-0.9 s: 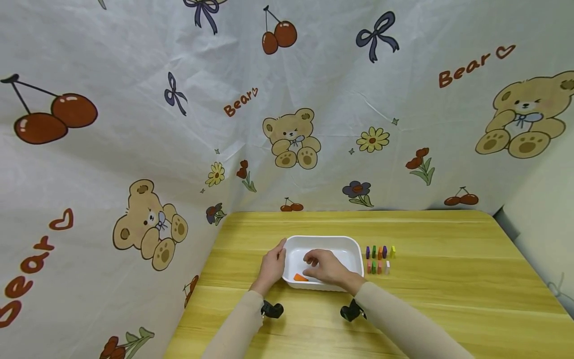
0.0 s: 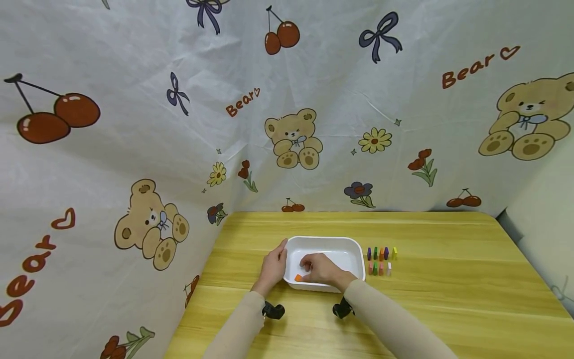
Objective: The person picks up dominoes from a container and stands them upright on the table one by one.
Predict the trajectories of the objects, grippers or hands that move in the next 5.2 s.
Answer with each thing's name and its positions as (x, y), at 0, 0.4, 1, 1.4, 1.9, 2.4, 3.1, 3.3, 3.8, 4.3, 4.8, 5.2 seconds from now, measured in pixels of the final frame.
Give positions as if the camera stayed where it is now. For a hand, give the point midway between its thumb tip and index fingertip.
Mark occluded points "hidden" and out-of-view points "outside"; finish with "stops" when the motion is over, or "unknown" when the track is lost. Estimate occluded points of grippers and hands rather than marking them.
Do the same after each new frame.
orange domino: (299, 278) (300, 278) (304, 275) (305, 275) (306, 276) (306, 273) (309, 264) (309, 263) (311, 260) (317, 259) (329, 257) (341, 257)
right hand: (304, 276) (305, 276) (307, 278) (308, 279) (307, 279) (309, 276) (312, 266) (312, 266) (312, 264) (319, 263) (331, 261) (343, 261)

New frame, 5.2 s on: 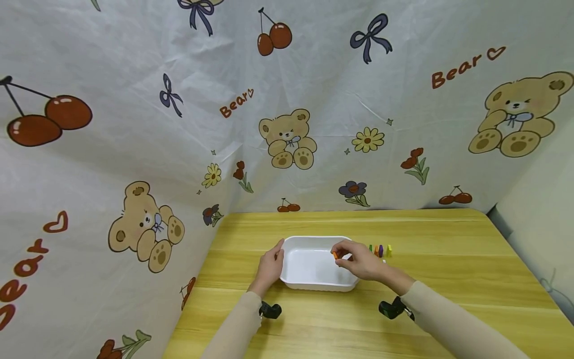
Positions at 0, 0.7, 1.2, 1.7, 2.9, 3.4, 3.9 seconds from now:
orange domino: (336, 255) (351, 253) (362, 251) (371, 249) (390, 255) (392, 262) (391, 264)
right hand: (338, 259) (354, 257) (364, 254) (373, 251) (394, 257) (395, 265) (395, 267)

